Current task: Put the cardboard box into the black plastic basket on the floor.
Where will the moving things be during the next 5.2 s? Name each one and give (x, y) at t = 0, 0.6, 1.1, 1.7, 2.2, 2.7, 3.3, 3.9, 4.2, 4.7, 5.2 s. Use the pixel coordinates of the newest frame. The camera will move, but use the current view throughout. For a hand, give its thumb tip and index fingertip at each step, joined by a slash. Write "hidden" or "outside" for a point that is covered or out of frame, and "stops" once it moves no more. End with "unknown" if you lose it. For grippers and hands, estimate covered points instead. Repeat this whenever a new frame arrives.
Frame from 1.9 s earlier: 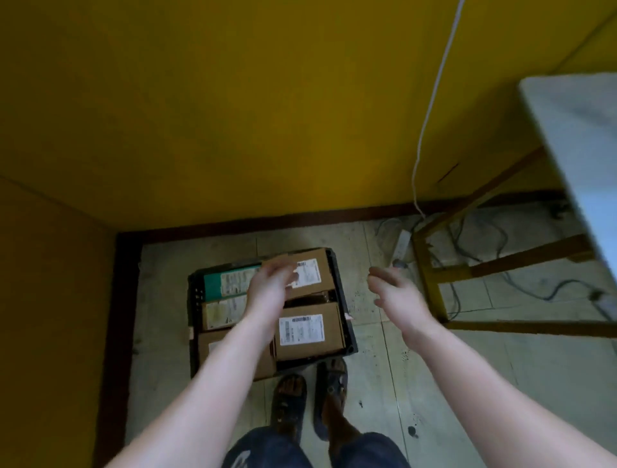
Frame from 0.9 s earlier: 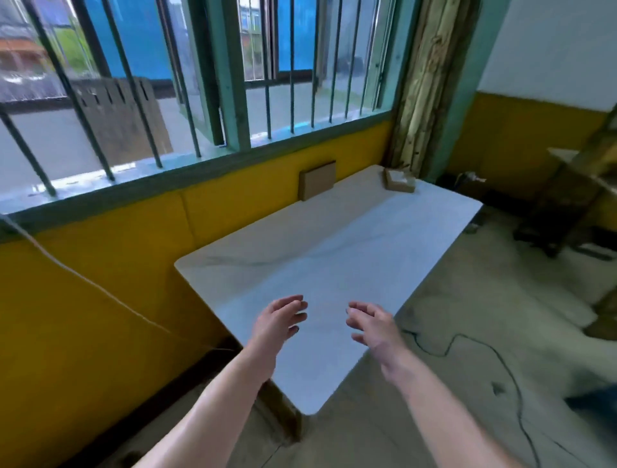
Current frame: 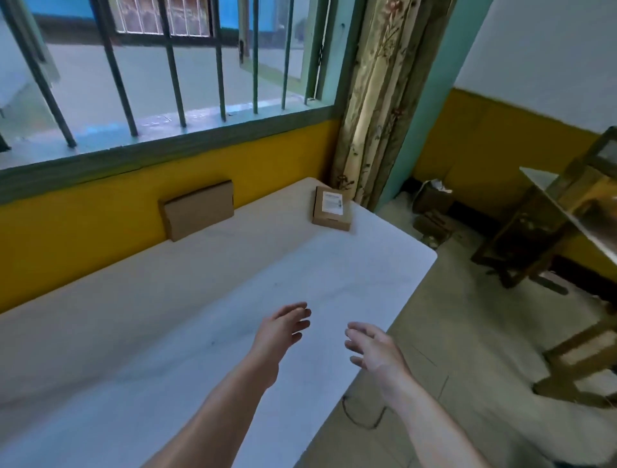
cardboard box with white label: (333, 207) (333, 207) (333, 205) (316, 216) (283, 253) (170, 434) outside hidden hidden hidden hidden
left hand: (302, 310)/(309, 305) (327, 237)/(328, 234) (325, 211)/(306, 209) (307, 227)/(295, 224) (271, 270)/(254, 260) outside unknown
right hand: (350, 330)/(346, 323) (359, 238)/(355, 238) (352, 219)/(347, 217) (341, 230)/(336, 226) (326, 265)/(319, 266) (236, 344)/(230, 366) outside unknown

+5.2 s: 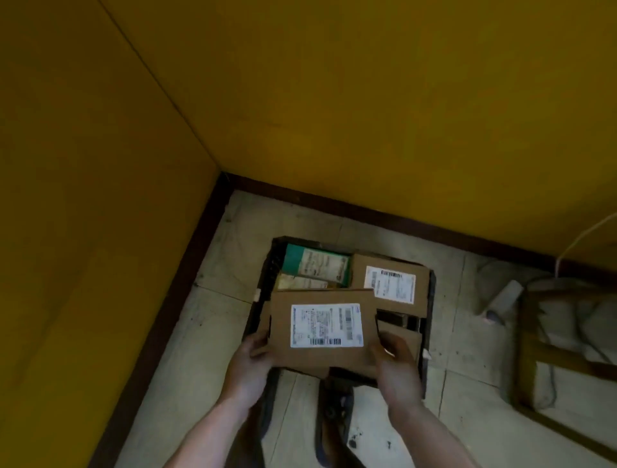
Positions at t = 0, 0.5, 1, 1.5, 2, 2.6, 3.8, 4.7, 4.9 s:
cardboard box with white label: (323, 328) (308, 277) (312, 272) stops
left hand: (283, 344)/(271, 328) (273, 279)/(271, 271) (275, 275)/(273, 265) (303, 285)/(313, 277) outside unknown
right hand: (371, 330)/(370, 328) (338, 288)/(330, 291) (343, 300)/(343, 295) (378, 324)/(384, 309) unknown

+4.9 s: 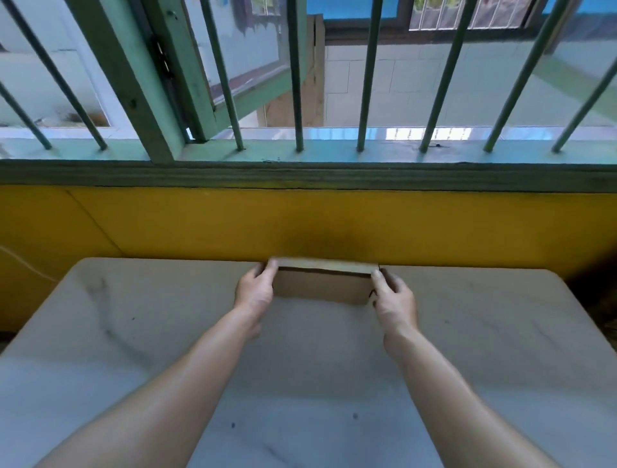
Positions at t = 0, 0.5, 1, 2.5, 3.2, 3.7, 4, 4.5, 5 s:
cardboard box with red-edged sticker: (323, 280) (263, 349) (196, 422) outside outside outside outside outside outside
left hand: (275, 258)/(271, 263) (173, 376)/(175, 340) outside outside outside outside outside outside outside
right hand: (374, 270)/(377, 269) (314, 397)/(326, 362) outside outside outside outside outside outside outside

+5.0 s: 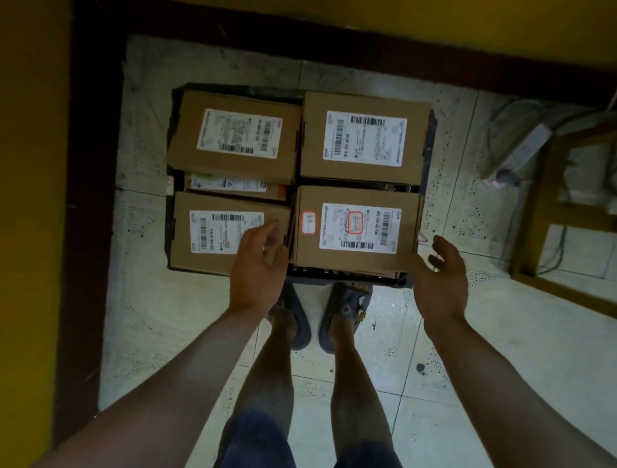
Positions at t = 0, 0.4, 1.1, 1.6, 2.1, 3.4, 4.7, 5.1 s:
cardboard box with red-edged sticker: (357, 230) (352, 226) (352, 226) (352, 226) (353, 232) (354, 239) (345, 239) (345, 239)
cardboard box with white label: (364, 139) (364, 139) (364, 139) (364, 139) (364, 139) (364, 139) (359, 149) (359, 152)
left hand: (283, 247)/(278, 223) (259, 176)/(253, 124) (261, 167)/(258, 132) (257, 270)/(260, 208) (251, 274)/(256, 218) (295, 277)/(290, 207) (270, 171)/(264, 126) (272, 168)/(269, 123)
right hand: (410, 244)/(430, 230) (338, 168)/(355, 128) (325, 164)/(339, 134) (326, 177)/(344, 145) (308, 223)/(332, 193) (318, 216)/(334, 191) (316, 148)/(336, 113) (313, 150)/(336, 114)

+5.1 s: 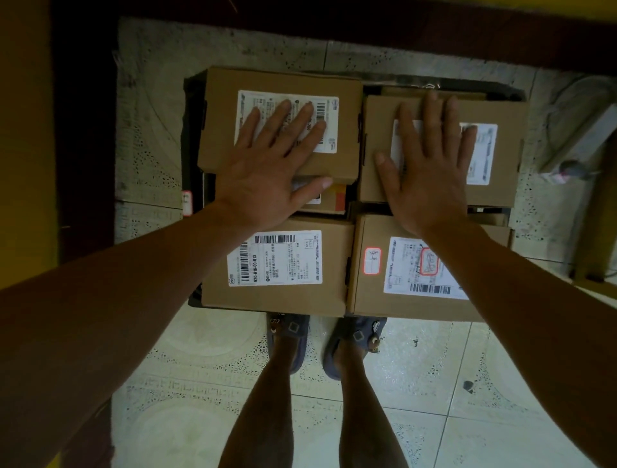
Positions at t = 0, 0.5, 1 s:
left hand: (326, 179)/(319, 118) (324, 205)/(311, 152) (329, 202)/(314, 147)
right hand: (380, 151)/(409, 102) (381, 195)/(405, 150) (385, 188)/(406, 144)

